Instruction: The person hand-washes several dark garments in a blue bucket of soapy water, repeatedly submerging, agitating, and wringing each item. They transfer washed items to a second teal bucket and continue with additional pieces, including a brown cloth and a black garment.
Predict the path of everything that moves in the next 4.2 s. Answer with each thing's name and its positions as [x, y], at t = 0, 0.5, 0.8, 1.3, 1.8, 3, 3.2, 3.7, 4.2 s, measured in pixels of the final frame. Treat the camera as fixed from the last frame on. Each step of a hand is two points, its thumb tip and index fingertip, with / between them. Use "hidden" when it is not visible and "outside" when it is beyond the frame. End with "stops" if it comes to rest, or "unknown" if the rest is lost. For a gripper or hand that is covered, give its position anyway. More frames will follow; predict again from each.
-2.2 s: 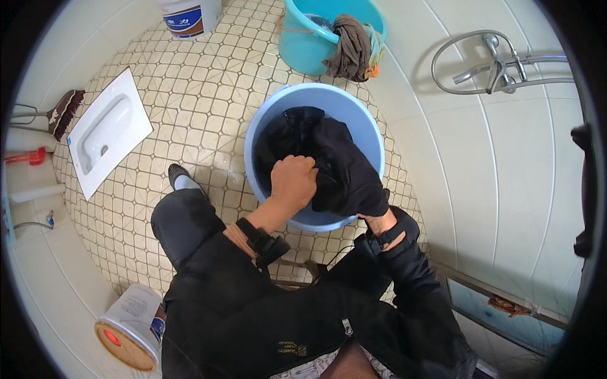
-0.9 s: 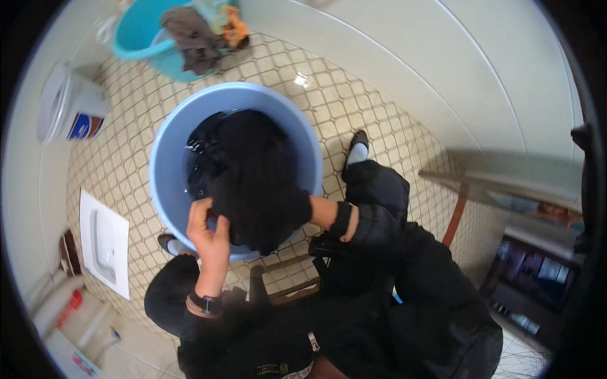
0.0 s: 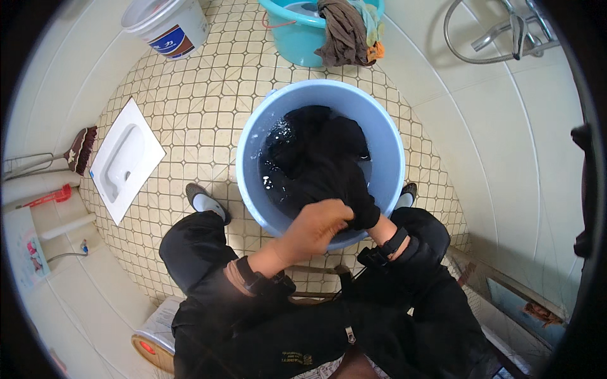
left hand: [343, 223]/[348, 217] [362, 230]/[366, 216] [336, 197]/[323, 182] [332, 199]/[327, 197] [345, 218]/[341, 214] [336, 208]/[334, 205] [338, 206]/[336, 203] [354, 218]/[332, 214] [323, 185]/[310, 182]
right hand: [323, 189]/[324, 161] [336, 186]/[340, 156] [349, 182]/[355, 151] [336, 197]/[340, 167] [336, 200]/[335, 172] [341, 186]/[341, 159] [340, 187]/[340, 161] unknown

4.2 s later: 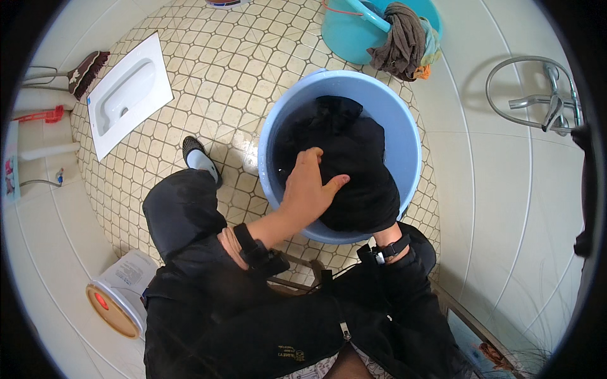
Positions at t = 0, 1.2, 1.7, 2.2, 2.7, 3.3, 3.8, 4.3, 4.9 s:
black trousers: [356, 175] [348, 176] [360, 183] [490, 188] [369, 204] [352, 187] [343, 182] [347, 189] [348, 172]
left hand: [343, 178]/[329, 171] [326, 205]/[334, 165] [300, 162]/[311, 140] [299, 164]/[303, 134] [351, 237]/[364, 212] [345, 193]/[336, 184] [329, 194]/[334, 181] [318, 190]/[329, 180] [334, 218]/[329, 190]
right hand: [353, 187]/[363, 162] [325, 195]/[331, 173] [459, 229]/[461, 204] unknown

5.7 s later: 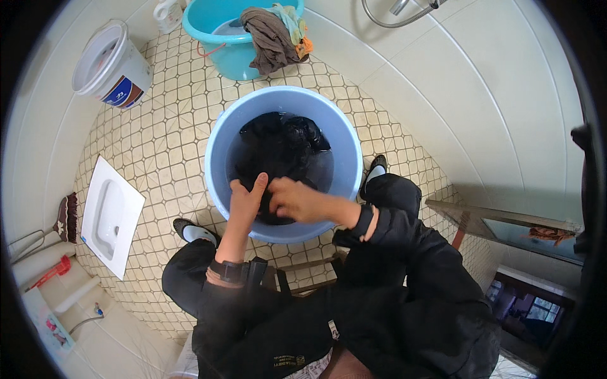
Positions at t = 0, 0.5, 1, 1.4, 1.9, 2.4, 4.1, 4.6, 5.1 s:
black trousers: [277, 166] [285, 181] [281, 180] [292, 189] [308, 193] [298, 91] [280, 173] [309, 170] [270, 163]
left hand: [261, 183]/[242, 180] [286, 220]/[283, 211] [260, 179]/[247, 174] [269, 133]/[272, 138] [293, 158]/[298, 159] unknown
right hand: [280, 214]/[277, 210] [293, 169]/[294, 147] [303, 156]/[302, 146] [343, 162]/[340, 168] [326, 184]/[320, 132] [284, 212]/[266, 154] [283, 184]/[284, 176] [346, 175]/[332, 152] [280, 155]/[285, 140]

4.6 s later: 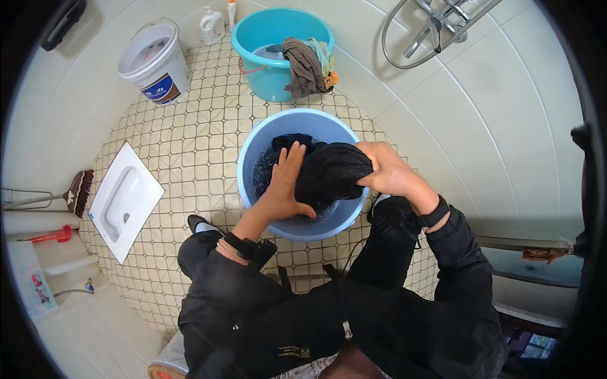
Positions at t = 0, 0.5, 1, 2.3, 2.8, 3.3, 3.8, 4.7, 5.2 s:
black trousers: [327, 175] [296, 166] [311, 184] [316, 185] [313, 183] [313, 185] [317, 188] [274, 192] [347, 216]
left hand: [315, 212]/[304, 146] [323, 199]/[323, 173] [312, 209]/[332, 199] [312, 188]/[324, 179] [321, 194]/[334, 182] [335, 199]/[319, 193] [332, 198]/[323, 188] [284, 209]/[290, 181] [328, 247]/[342, 207]
right hand: [356, 179]/[347, 161] [309, 156]/[312, 148] [324, 158]/[305, 155] [346, 167]/[320, 127] [310, 155]/[316, 151] [304, 170]/[310, 158] [302, 168]/[309, 156] [325, 155]/[292, 162] [314, 187]/[307, 183]

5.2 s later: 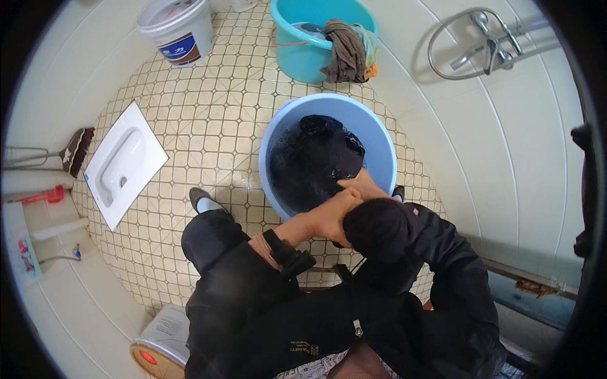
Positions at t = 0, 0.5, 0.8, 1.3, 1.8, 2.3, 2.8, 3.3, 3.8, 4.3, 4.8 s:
black trousers: [370, 218] [319, 180] [305, 189] [311, 189] [307, 197] [314, 198] [311, 209] [317, 199] [310, 210] [308, 206] [309, 198]
left hand: [348, 249]/[368, 208] [328, 170]/[338, 169] [311, 161]/[322, 173] [342, 180]/[320, 182] [337, 191]/[322, 193] [357, 196]/[344, 190] [358, 202]/[349, 189] [352, 201]/[346, 182] [353, 209]/[357, 192] [349, 207]/[352, 194] [338, 201]/[340, 184]
right hand: [338, 181]/[331, 175] [330, 187]/[328, 168] [317, 187]/[334, 167] [357, 168]/[343, 167] [351, 148]/[325, 147] [323, 175]/[337, 156] [326, 175]/[339, 176] [395, 153]/[340, 139] [336, 172]/[345, 169] [334, 168]/[329, 152] [375, 171]/[358, 150]

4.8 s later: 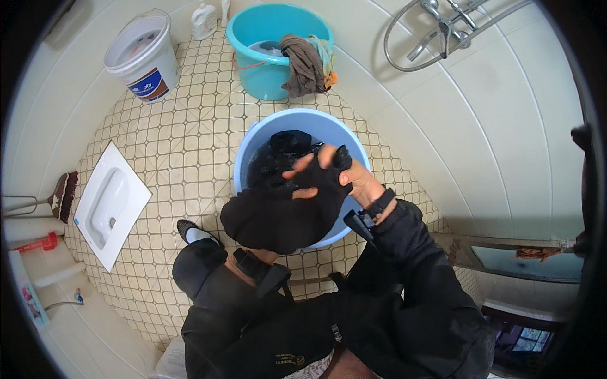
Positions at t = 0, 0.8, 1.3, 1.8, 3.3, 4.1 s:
black trousers: [285, 213] [301, 215] [292, 209] [333, 204] [322, 169] [330, 227]
left hand: [311, 211]/[312, 195] [330, 234]/[332, 214] [324, 239]/[325, 215] [311, 176]/[301, 163] [314, 196]/[300, 153] [327, 177]/[335, 169]
right hand: [343, 176]/[324, 159] [301, 184]/[310, 180] [300, 169]/[280, 169] [348, 203]/[340, 176] [308, 176]/[308, 170] [345, 233]/[332, 235]

